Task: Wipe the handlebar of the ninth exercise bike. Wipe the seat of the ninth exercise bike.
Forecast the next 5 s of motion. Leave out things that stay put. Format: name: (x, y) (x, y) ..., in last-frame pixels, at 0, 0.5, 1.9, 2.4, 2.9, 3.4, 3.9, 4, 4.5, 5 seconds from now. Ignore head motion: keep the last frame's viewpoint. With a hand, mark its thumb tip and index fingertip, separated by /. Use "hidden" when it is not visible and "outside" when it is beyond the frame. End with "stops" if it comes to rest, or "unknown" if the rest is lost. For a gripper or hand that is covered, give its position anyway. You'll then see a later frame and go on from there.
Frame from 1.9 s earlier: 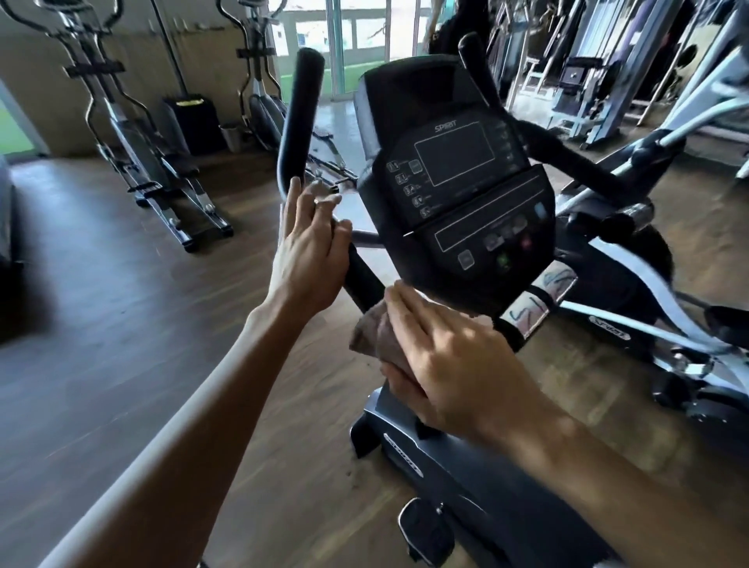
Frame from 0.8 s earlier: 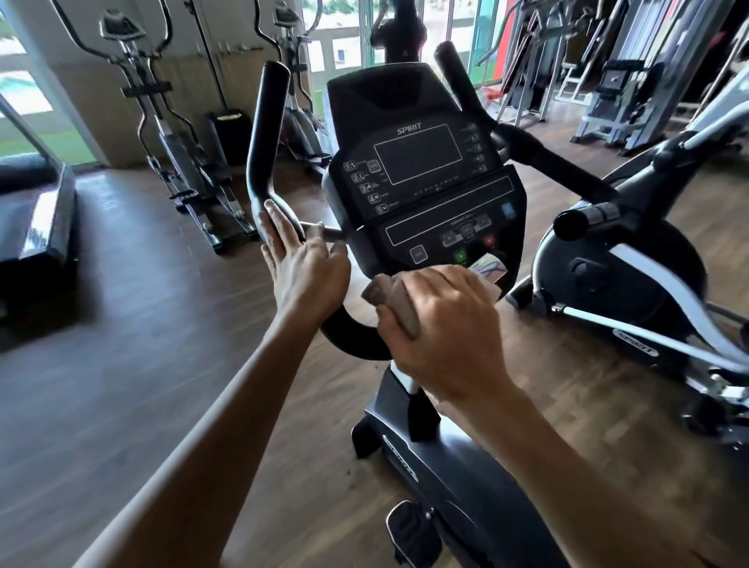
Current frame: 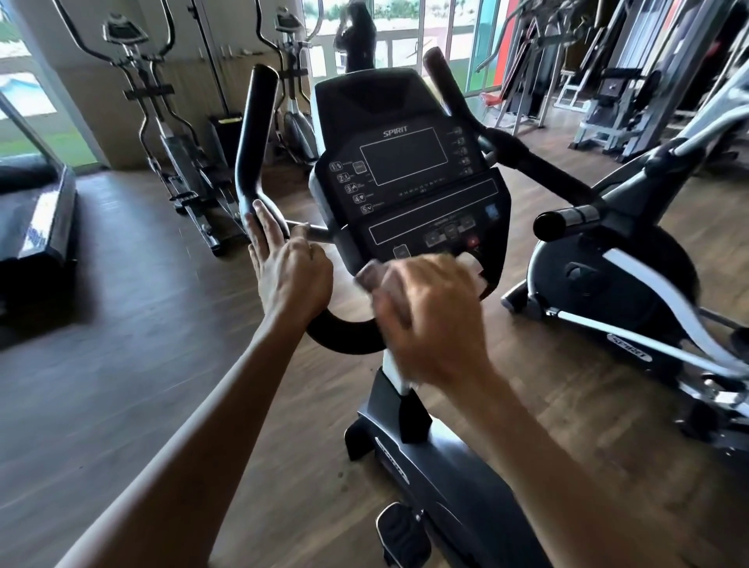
small grey cleaning cloth: (384, 286) (380, 310) (359, 313) (301, 312) (225, 257) (164, 257) (209, 213) (223, 207) (315, 175) (392, 162)
left hand: (306, 244)/(313, 228) (303, 252)/(318, 233) (305, 237)/(271, 204) (217, 220)/(246, 212) (131, 266)/(165, 260) (116, 265)/(126, 270) (170, 206)/(172, 214) (189, 196)/(190, 204) (304, 157)/(303, 164) (395, 148)/(393, 153)
right hand: (381, 294)/(391, 286) (369, 315)/(387, 311) (353, 316)/(375, 318) (305, 336)/(315, 280) (230, 273)/(228, 213) (140, 257)/(148, 228) (197, 209)/(199, 195) (214, 198)/(216, 186) (312, 164)/(321, 156) (396, 149)/(409, 145)

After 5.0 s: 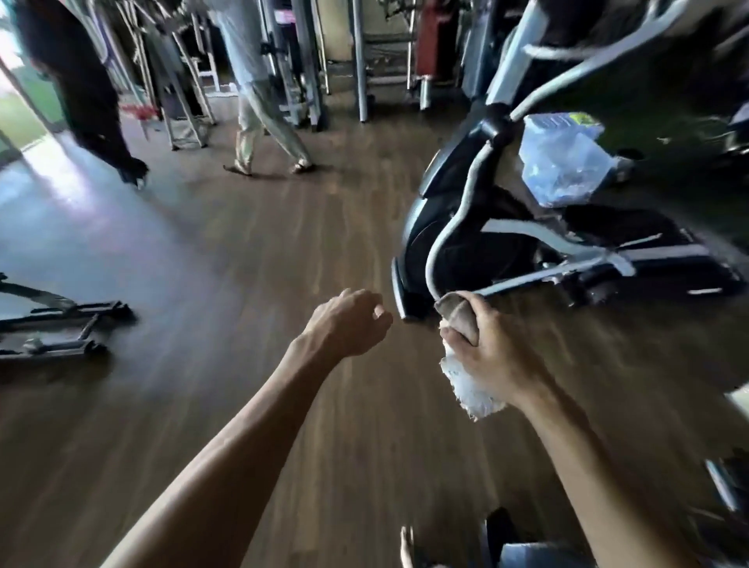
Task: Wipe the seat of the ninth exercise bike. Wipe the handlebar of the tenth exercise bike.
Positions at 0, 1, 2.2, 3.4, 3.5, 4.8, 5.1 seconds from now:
small grey cleaning cloth: (465, 355) (634, 157) outside outside outside outside outside
left hand: (390, 311)/(385, 320) (628, 160)/(634, 168) outside outside outside outside outside
right hand: (444, 324)/(449, 296) (666, 120)/(653, 142) outside outside outside outside outside

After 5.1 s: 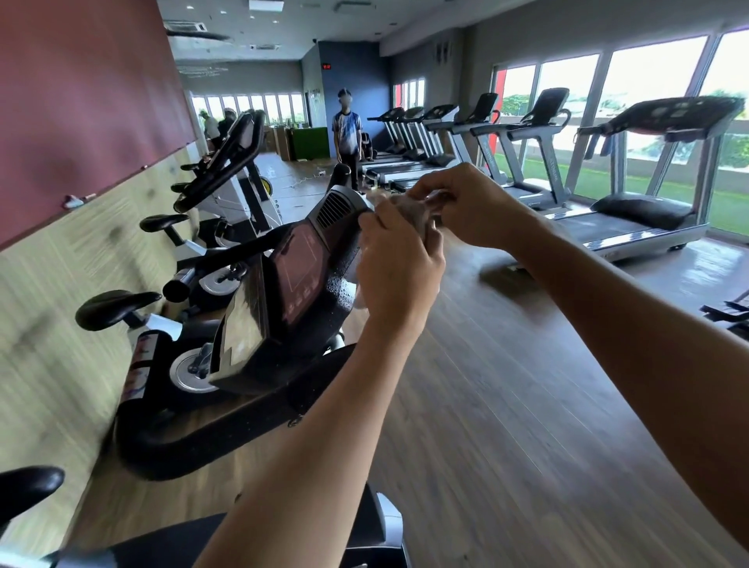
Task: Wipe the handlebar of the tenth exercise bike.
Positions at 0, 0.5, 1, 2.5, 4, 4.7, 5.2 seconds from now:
small grey cleaning cloth: (406, 212) (407, 210) (409, 264) (407, 224) (400, 251) (407, 277) (422, 345)
left hand: (429, 225)/(374, 201) (431, 228)/(376, 199) (428, 270)/(382, 248) (407, 221)/(395, 195) (392, 246)/(407, 221) (401, 271)/(412, 255) (425, 331)/(401, 321)
right hand: (443, 209)/(406, 208) (437, 213)/(406, 207) (444, 214)/(406, 204) (402, 197)/(404, 208) (414, 223)/(404, 219) (401, 227)/(408, 210) (429, 261)/(416, 266)

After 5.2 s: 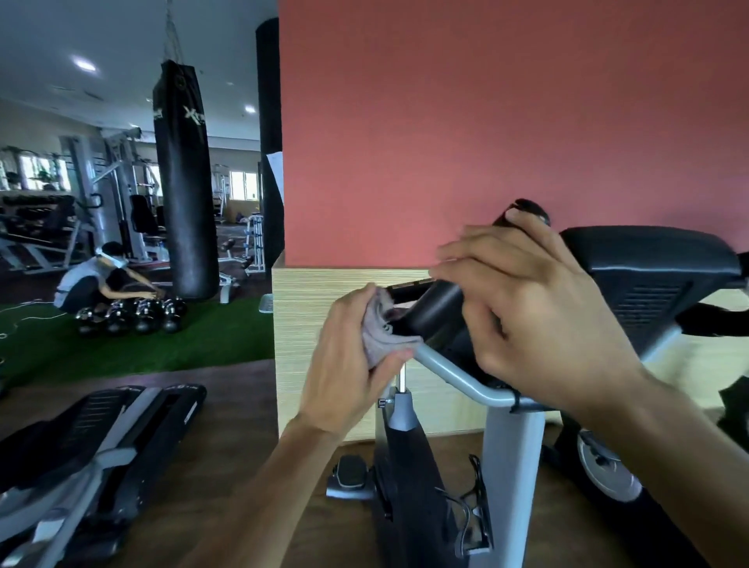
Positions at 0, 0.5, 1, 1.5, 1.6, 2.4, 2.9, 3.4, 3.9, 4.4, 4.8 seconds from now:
small grey cleaning cloth: (382, 329) (389, 329) (385, 325) (365, 326) (375, 324) (373, 336) (371, 331) (367, 324) (364, 317) (355, 315) (351, 308)
left hand: (414, 343)/(383, 286) (402, 348)/(418, 305) (398, 340)/(385, 320) (370, 350)/(367, 294) (381, 348)/(367, 288) (382, 354)/(341, 290) (377, 341)/(343, 290) (375, 338)/(344, 289) (368, 327)/(347, 287) (360, 330)/(341, 288) (353, 323)/(340, 283)
right hand: (485, 280)/(450, 263) (420, 302)/(432, 313) (400, 312)/(420, 320) (402, 303)/(427, 305) (408, 304)/(423, 293) (441, 314)/(426, 273) (390, 333)/(392, 290) (361, 326)/(379, 293) (354, 324)/(374, 293) (367, 319)/(363, 291) (363, 315)/(367, 289)

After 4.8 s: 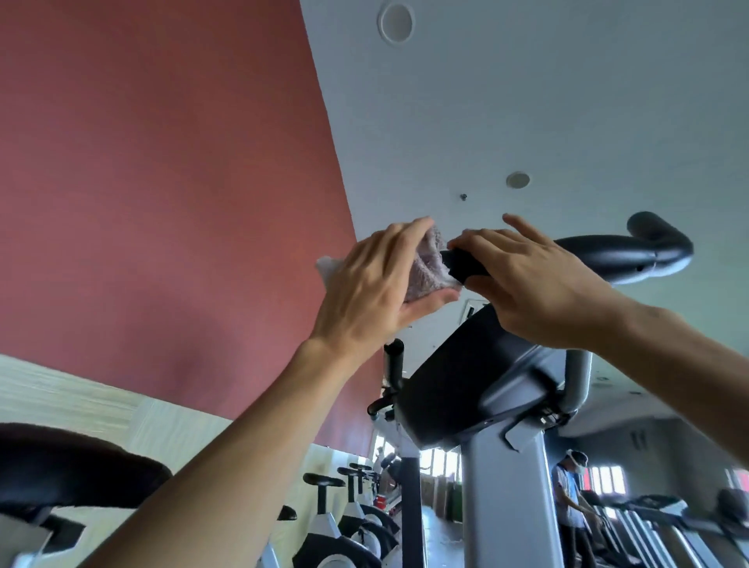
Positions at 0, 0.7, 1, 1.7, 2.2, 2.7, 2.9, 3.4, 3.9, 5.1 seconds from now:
small grey cleaning cloth: (425, 267) (361, 301) (372, 291) (464, 270) (529, 269) (561, 266) (634, 262) (567, 259) (550, 240) (633, 242)
left hand: (453, 286)/(414, 220) (381, 303)/(354, 268) (401, 290)/(359, 258) (499, 266)/(464, 236) (556, 289)/(538, 220) (606, 292)/(578, 209) (660, 282)/(638, 204) (619, 285)/(559, 222) (602, 227)/(537, 248) (644, 222)/(599, 258)
right hand: (464, 279)/(455, 248) (425, 282)/(416, 243) (424, 279)/(418, 246) (532, 277)/(548, 218) (611, 270)/(599, 218) (645, 264)/(627, 220) (659, 260)/(636, 220) (631, 230)/(607, 255) (625, 240)/(604, 248) (716, 248)/(647, 232)

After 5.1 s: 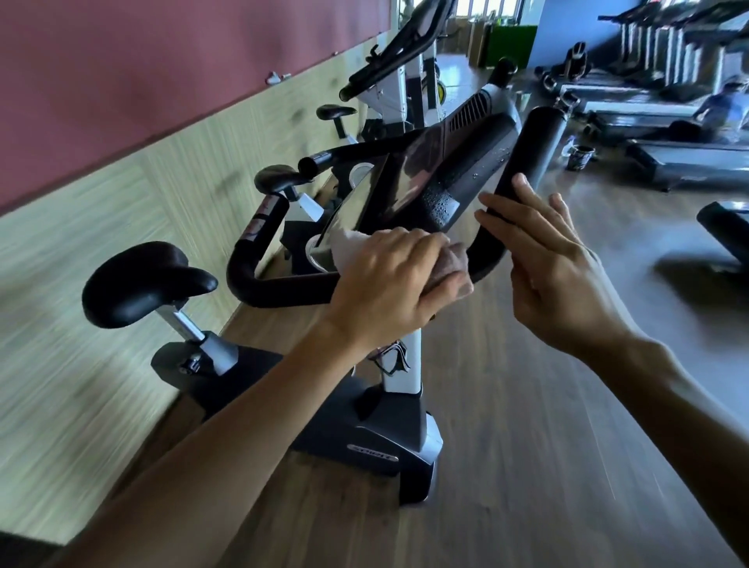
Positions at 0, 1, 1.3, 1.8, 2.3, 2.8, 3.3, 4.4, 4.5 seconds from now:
small grey cleaning cloth: (442, 260) (300, 279) (342, 278) (319, 288) (296, 293) (250, 286) (239, 275) (254, 238) (264, 220)
left hand: (448, 260)/(422, 249) (311, 278)/(300, 264) (347, 286)/(332, 257) (314, 294)/(313, 261) (294, 305)/(304, 256) (238, 297)/(280, 258) (221, 275)/(274, 254) (242, 219)/(286, 221) (254, 203)/(289, 208)
right hand: (527, 258)/(488, 214) (394, 265)/(388, 253) (380, 264)/(380, 258) (381, 266)/(381, 254) (372, 268)/(374, 258) (316, 258)/(325, 249) (307, 254)/(322, 247) (262, 230)/(285, 226) (262, 230)/(284, 226)

